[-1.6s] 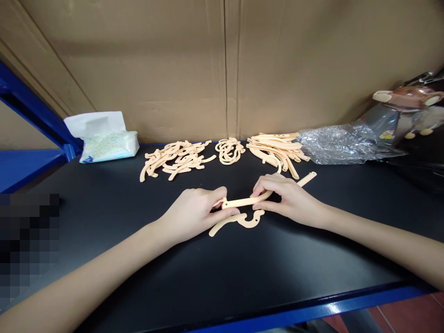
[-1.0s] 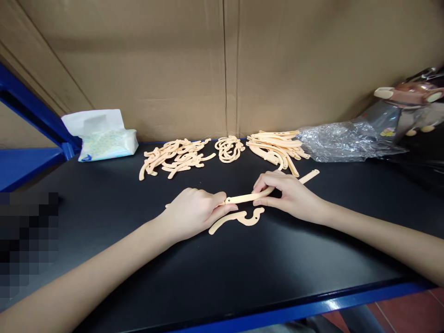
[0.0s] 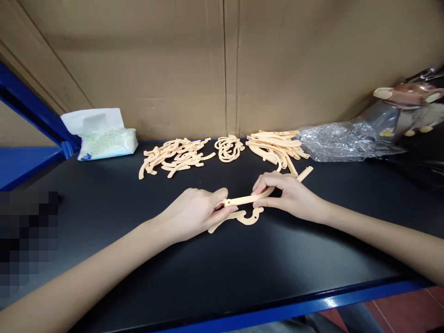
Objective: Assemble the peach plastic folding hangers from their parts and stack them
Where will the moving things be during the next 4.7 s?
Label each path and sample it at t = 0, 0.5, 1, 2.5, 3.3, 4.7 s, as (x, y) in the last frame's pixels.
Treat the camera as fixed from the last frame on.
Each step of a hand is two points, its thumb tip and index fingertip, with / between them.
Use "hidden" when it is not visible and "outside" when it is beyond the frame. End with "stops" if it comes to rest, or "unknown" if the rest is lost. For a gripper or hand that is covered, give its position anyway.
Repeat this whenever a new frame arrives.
peach folding hanger: (255, 198) (255, 198) (254, 201) (254, 193) (252, 190) (236, 199)
left hand: (232, 207)/(215, 212) (234, 206)/(217, 214) (234, 212)/(236, 191) (229, 203)/(231, 187) (212, 173)/(215, 160) (211, 178)/(209, 171)
right hand: (252, 204)/(258, 201) (252, 206)/(256, 202) (252, 207)/(254, 205) (256, 199)/(252, 180) (257, 194)/(253, 186) (259, 219)/(253, 215)

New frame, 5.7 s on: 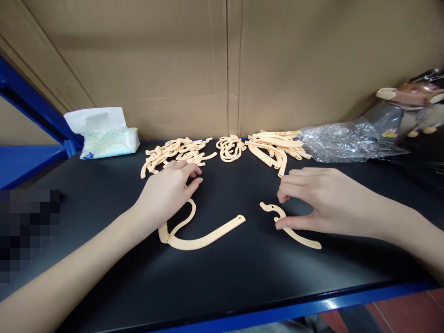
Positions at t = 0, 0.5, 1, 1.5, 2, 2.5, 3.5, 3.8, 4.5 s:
peach folding hanger: (178, 233) (199, 243) (175, 203) stops
short notched peach hanger piece: (286, 227) (277, 210) (270, 201) (270, 191) (262, 210) (263, 209) (256, 244) (246, 248) (265, 221)
left hand: (201, 179)/(200, 180) (237, 203)/(224, 198) (239, 225)/(227, 222) (237, 218)/(231, 216) (235, 216)/(230, 216) (238, 215)/(229, 217) stops
right hand: (276, 224)/(288, 207) (292, 210)/(284, 215) (287, 205)/(272, 207) (282, 190)/(270, 190) (257, 218)/(257, 211) (261, 209)/(264, 216) (254, 222)/(259, 222) (248, 276)/(248, 238) (262, 222)/(266, 224)

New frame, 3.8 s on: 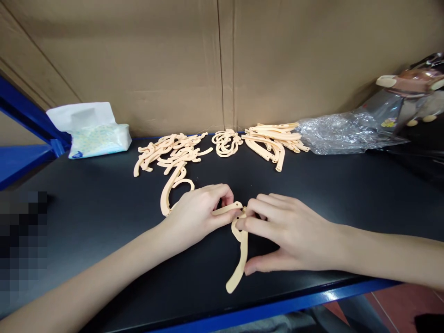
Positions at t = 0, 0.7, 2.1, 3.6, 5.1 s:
peach folding hanger: (172, 200) (171, 199) (174, 195) (179, 196) (200, 186)
short notched peach hanger piece: (243, 244) (262, 217) (254, 199) (248, 212) (241, 196)
left hand: (239, 209)/(226, 211) (237, 212)/(225, 211) (241, 211)/(227, 211) (241, 211)/(231, 208) (236, 216)/(257, 214)
right hand: (245, 274)/(245, 234) (259, 218)/(263, 219) (259, 201)/(248, 195) (262, 213)/(246, 213) (258, 206)/(249, 205)

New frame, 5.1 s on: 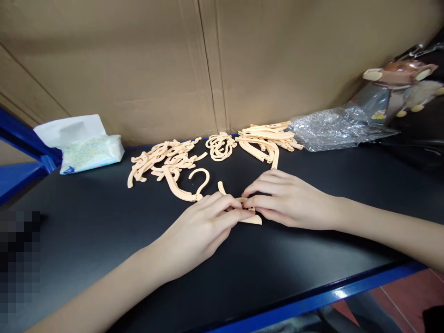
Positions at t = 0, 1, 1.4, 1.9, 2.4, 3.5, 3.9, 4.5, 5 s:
peach folding hanger: (194, 194) (198, 229) (209, 237) (221, 224) (261, 239) (244, 230) (174, 194) (153, 191) (151, 192)
short notched peach hanger piece: (237, 201) (238, 214) (237, 214) (239, 210) (252, 210) hidden hidden hidden hidden
right hand: (254, 209)/(246, 209) (255, 215)/(239, 213) (254, 211)/(239, 212) (253, 204)/(242, 195) (252, 197)/(244, 190) (260, 200)/(237, 184) (258, 197)/(241, 183) (254, 205)/(240, 191) (253, 210)/(239, 196)

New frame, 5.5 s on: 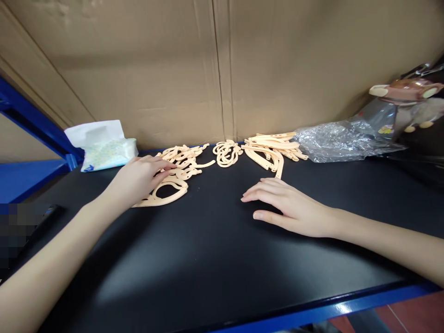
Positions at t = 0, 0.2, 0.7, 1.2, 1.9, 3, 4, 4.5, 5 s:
short notched peach hanger piece: hidden hidden (234, 202) (234, 215) (238, 213) (237, 211) (230, 209) stops
short notched peach hanger piece: hidden hidden hidden hidden hidden (160, 167) (228, 221) stops
peach hanger hook: hidden hidden hidden hidden hidden hidden hidden (234, 154) (240, 175)
left hand: (174, 171)/(175, 169) (170, 166)/(172, 170) (227, 207)/(230, 190) (231, 222)/(235, 215) (134, 169)/(132, 170) (175, 166)/(174, 167) (220, 195)/(223, 189) (229, 162)/(225, 163) (236, 178)/(231, 182)
right hand: (254, 218)/(243, 206) (254, 219)/(243, 207) (254, 220)/(243, 187) (253, 220)/(248, 212) (255, 224)/(254, 221) (256, 221)/(252, 218) (260, 198)/(254, 197) (269, 177)/(264, 178) (278, 163)/(280, 148)

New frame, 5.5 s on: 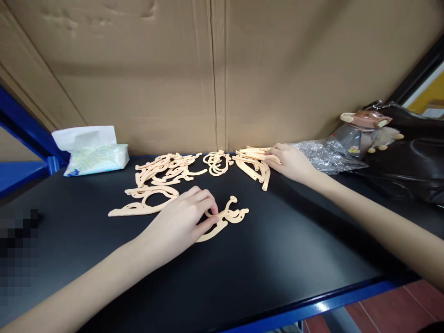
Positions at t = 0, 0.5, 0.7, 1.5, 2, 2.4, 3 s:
long curved peach hanger arm: hidden (252, 155) (249, 157) (218, 195) (220, 201) stops
long curved peach hanger arm: hidden hidden hidden hidden hidden (269, 159) (243, 174)
left hand: (219, 215)/(212, 220) (220, 214)/(218, 216) (217, 205)/(216, 193) (209, 198)/(207, 202) (214, 207)/(210, 210) (213, 204)/(212, 207) (210, 197)/(208, 194)
right hand: (266, 159)/(266, 157) (258, 161)/(265, 167) (259, 162)/(263, 168) (262, 169)/(263, 169) (278, 161)/(273, 158) (277, 161)/(272, 161) (259, 174)/(258, 176)

